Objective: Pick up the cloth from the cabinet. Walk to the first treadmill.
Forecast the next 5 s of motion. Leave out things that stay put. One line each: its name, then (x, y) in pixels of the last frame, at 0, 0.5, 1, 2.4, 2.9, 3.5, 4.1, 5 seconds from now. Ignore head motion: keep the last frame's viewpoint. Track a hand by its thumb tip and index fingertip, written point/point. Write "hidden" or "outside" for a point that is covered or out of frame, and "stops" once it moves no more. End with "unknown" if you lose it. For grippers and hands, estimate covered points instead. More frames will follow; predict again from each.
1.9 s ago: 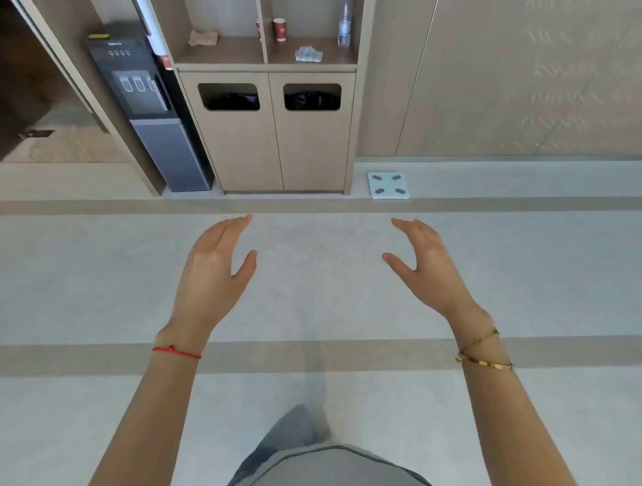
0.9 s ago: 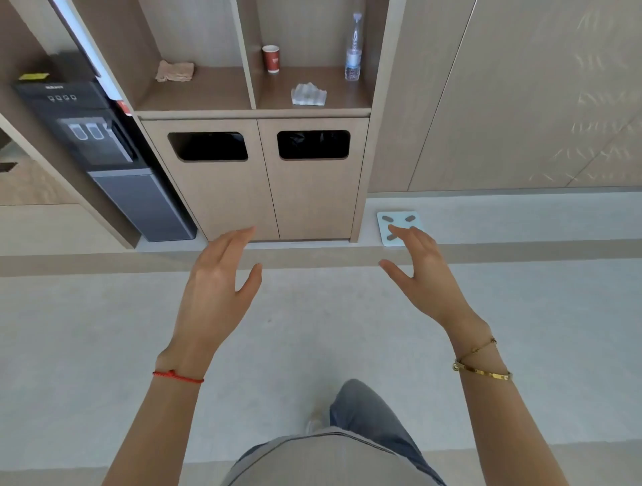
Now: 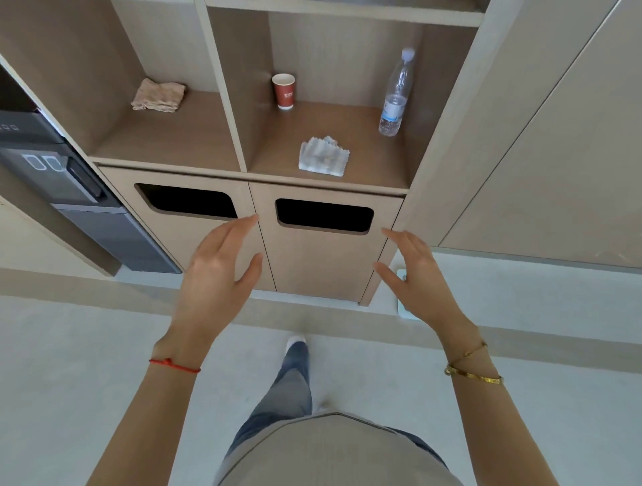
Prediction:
grey-white folded cloth: (324, 156) (324, 156) (324, 156) (345, 172) (358, 263) outside outside hidden
left hand: (254, 258)/(250, 222) (263, 146)/(263, 120) (283, 155)/(283, 142) (297, 178)/(304, 171) (322, 216)/(336, 212) (437, 439)/(465, 449) outside unknown
right hand: (378, 264)/(385, 232) (352, 154)/(359, 132) (340, 152)/(347, 139) (344, 178)/(357, 178) (352, 272)/(369, 277) outside outside unknown

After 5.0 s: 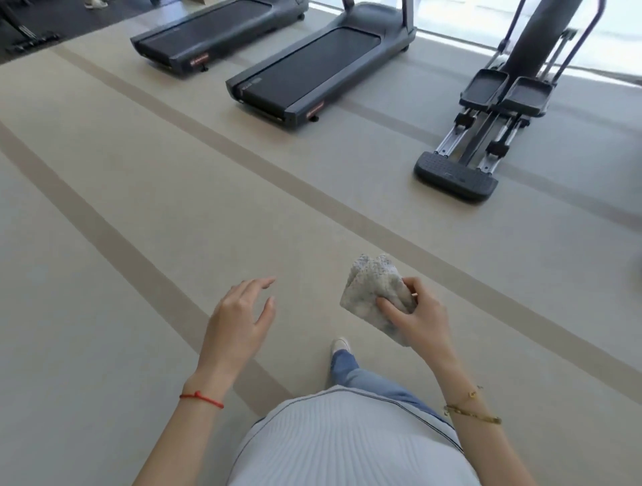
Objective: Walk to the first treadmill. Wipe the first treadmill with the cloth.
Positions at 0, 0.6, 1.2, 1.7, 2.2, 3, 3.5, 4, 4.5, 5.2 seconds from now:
grey-white folded cloth: (377, 296) (355, 133) (337, 44) outside outside outside outside (277, 38) (277, 82) (273, 81)
left hand: (269, 300)/(271, 281) (287, 135)/(288, 130) (280, 39)/(281, 36) (292, 1)/outside outside outside outside (270, 40)/(267, 39) (272, 89)/(269, 87) (273, 92)/(269, 93)
right hand: (380, 302)/(393, 291) (357, 136)/(366, 128) (338, 46)/(345, 41) outside outside outside outside (278, 38)/(279, 36) (278, 82)/(274, 76) (275, 85)/(268, 84)

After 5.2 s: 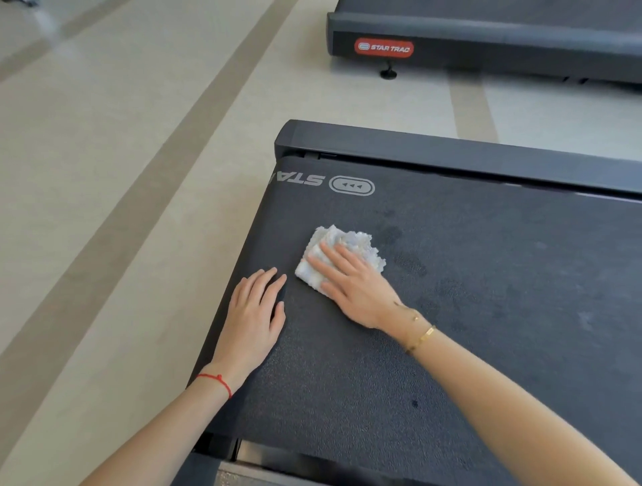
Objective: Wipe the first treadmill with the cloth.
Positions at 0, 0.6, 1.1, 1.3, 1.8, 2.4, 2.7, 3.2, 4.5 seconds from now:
grey-white folded cloth: (339, 261) (355, 209) (339, 189) (332, 176) (367, 183) (365, 213) (364, 230) (308, 200) (352, 239)
right hand: (323, 281)/(312, 254) (341, 216)/(337, 196) (325, 193)/(319, 186) (310, 180)/(308, 161) (345, 187)/(343, 171) (348, 221)/(342, 200) (352, 244)/(343, 223) (296, 215)/(285, 194) (345, 258)/(331, 234)

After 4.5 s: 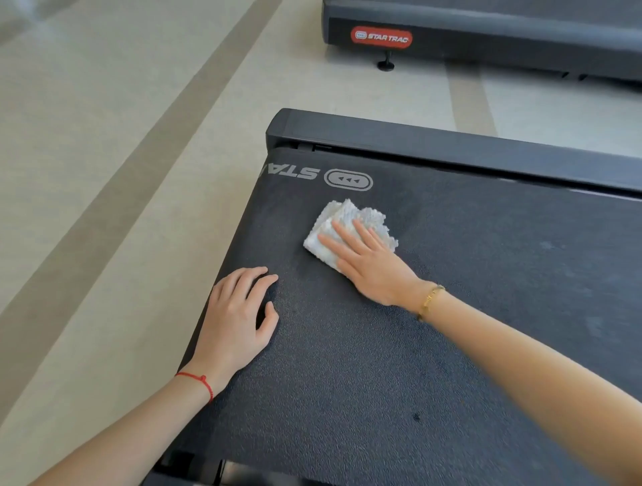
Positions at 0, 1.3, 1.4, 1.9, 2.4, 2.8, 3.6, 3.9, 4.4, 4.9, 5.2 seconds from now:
grey-white folded cloth: (349, 236) (310, 277) (332, 240) (309, 231) (320, 382) (324, 354) (406, 358) (422, 286) (436, 245) (442, 233) (369, 235)
left hand: (267, 303)/(270, 281) (254, 345)/(251, 309) (254, 346)/(251, 310) (254, 346)/(252, 311) (247, 344)/(251, 311) (247, 344)/(249, 310) (311, 314)/(316, 281) (320, 299)/(323, 267) (318, 296)/(318, 266) stops
right hand: (341, 257)/(326, 231) (300, 298)/(285, 269) (320, 254)/(311, 227) (299, 238)/(292, 216) (312, 419)/(288, 383) (310, 386)/(292, 346) (392, 381)/(379, 340) (397, 301)/(394, 269) (412, 253)/(411, 228) (422, 242)/(422, 217) (354, 258)/(346, 228)

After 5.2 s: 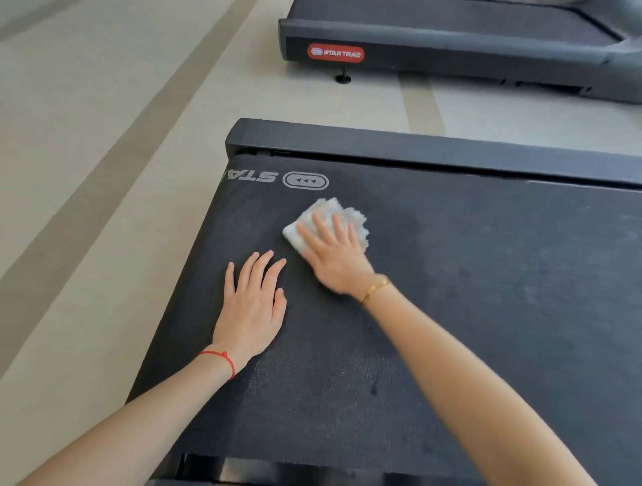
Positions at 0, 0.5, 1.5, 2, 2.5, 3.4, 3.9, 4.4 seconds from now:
grey-white folded cloth: (326, 228) (377, 183) (289, 198) (374, 231) (362, 293) (359, 396) (370, 362) (418, 281)
left hand: (275, 288)/(277, 261) (278, 288)/(278, 264) (278, 289)/(278, 265) (278, 289)/(279, 264) (278, 291)/(279, 263) (277, 290)/(278, 262) (296, 285)/(301, 260) (329, 276)/(331, 248)
right hand: (313, 251)/(304, 224) (356, 189)/(356, 172) (281, 216)/(272, 195) (359, 249)/(355, 223) (349, 319)/(338, 286) (361, 430)/(338, 389) (358, 395)/(341, 355) (402, 301)/(395, 270)

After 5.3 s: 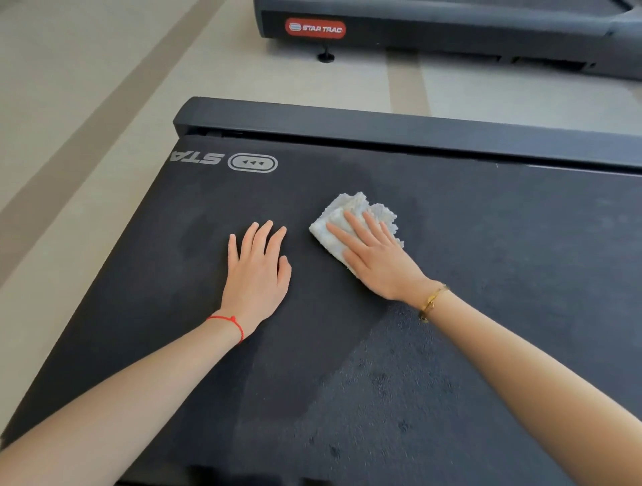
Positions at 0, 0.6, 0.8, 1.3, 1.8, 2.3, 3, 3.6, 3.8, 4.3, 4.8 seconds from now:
grey-white folded cloth: (355, 229) (325, 162) (389, 158) (364, 181) (357, 304) (358, 318) (331, 387) (336, 382) (345, 385) (391, 336) (412, 289)
left hand: (279, 256)/(277, 227) (281, 256)/(279, 228) (282, 255)/(280, 228) (278, 258)/(275, 232) (266, 294)/(264, 260) (272, 291)/(269, 260) (273, 291)/(270, 260) (273, 292)/(270, 261) (272, 292)/(270, 261) (285, 276)/(274, 259) (347, 256)/(340, 228)
right hand: (348, 249)/(333, 223) (314, 175)/(306, 156) (372, 168)/(371, 149) (357, 198)/(345, 174) (357, 338)/(332, 304) (353, 346)/(329, 313) (325, 422)/(300, 382) (327, 423)/(305, 377) (345, 414)/(322, 372) (385, 363)/(368, 325) (404, 312)/(388, 279)

